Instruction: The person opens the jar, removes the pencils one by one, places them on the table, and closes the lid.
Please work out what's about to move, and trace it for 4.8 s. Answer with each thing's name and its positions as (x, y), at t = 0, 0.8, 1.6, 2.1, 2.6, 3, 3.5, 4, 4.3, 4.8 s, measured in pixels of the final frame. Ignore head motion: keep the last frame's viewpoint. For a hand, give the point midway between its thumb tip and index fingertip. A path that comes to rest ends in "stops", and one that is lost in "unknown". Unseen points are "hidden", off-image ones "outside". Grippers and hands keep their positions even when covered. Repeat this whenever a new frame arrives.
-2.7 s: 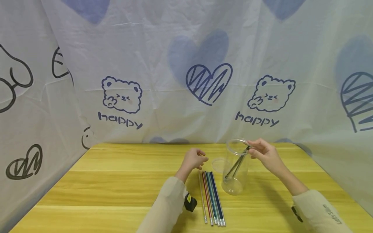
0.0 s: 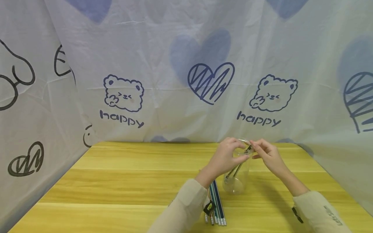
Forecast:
black pencil: (240, 164) hidden (242, 160) (240, 151) (238, 148) (235, 137) (229, 132) (221, 128) (215, 127) (210, 133)
left hand: (244, 151) (245, 152) (245, 145) (238, 134) (234, 129) (228, 122) (219, 116) (207, 111) (199, 110) (197, 113)

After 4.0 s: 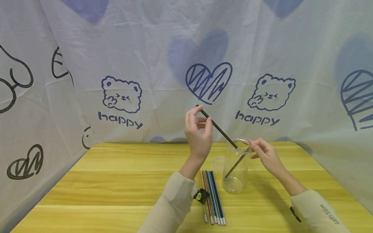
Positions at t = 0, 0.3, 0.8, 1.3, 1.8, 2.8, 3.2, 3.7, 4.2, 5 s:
black pencil: (219, 128) (213, 127) (208, 134) (207, 142) (204, 151) (199, 169) (198, 174) (198, 180) (198, 185) (200, 192)
left hand: (204, 112) (196, 111) (195, 114) (195, 120) (195, 127) (194, 143) (193, 149) (194, 155) (195, 160) (196, 167)

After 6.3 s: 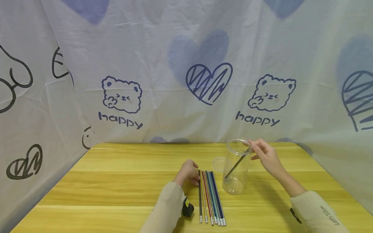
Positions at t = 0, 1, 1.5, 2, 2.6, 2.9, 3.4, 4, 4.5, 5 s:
black pencil: (200, 196) (199, 175) stops
black pencil: hidden hidden hidden hidden hidden hidden hidden hidden (236, 169) (240, 159)
left hand: (196, 170) (207, 150) (218, 139) (232, 140) (244, 150) (245, 151) (246, 150) (244, 151) (243, 150) (243, 148)

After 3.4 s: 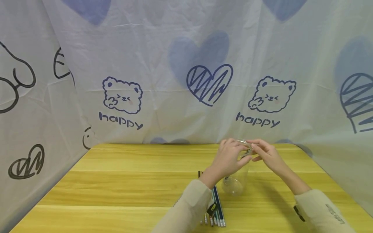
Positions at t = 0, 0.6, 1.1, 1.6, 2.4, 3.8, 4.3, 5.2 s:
black pencil: hidden hidden (236, 170) (240, 160) (240, 160) (238, 150) (234, 144) (224, 131)
left hand: (246, 151) (244, 152) (243, 151) (243, 149) (243, 148) (235, 133) (229, 128) (216, 116)

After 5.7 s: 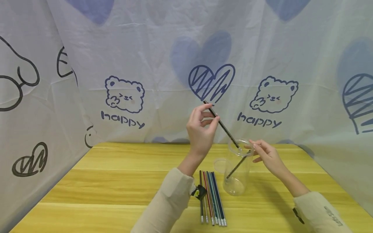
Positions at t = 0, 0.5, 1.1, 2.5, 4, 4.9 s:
black pencil: (223, 126) (219, 131) (214, 144) (204, 165) (198, 184) (199, 192)
left hand: (213, 112) (208, 113) (206, 122) (199, 138) (197, 157) (197, 167)

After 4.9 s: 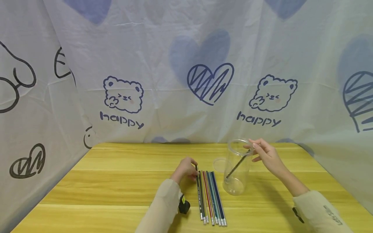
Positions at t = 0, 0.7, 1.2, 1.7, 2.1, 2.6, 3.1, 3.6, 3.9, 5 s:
left hand: (196, 167) (198, 170) (198, 170) (198, 163) (205, 151) (220, 139) (227, 139) (229, 142) (230, 143) (246, 150)
right hand: (247, 145) (246, 144) (247, 144) (247, 144) (247, 144) (248, 144) (244, 149) (241, 148) stops

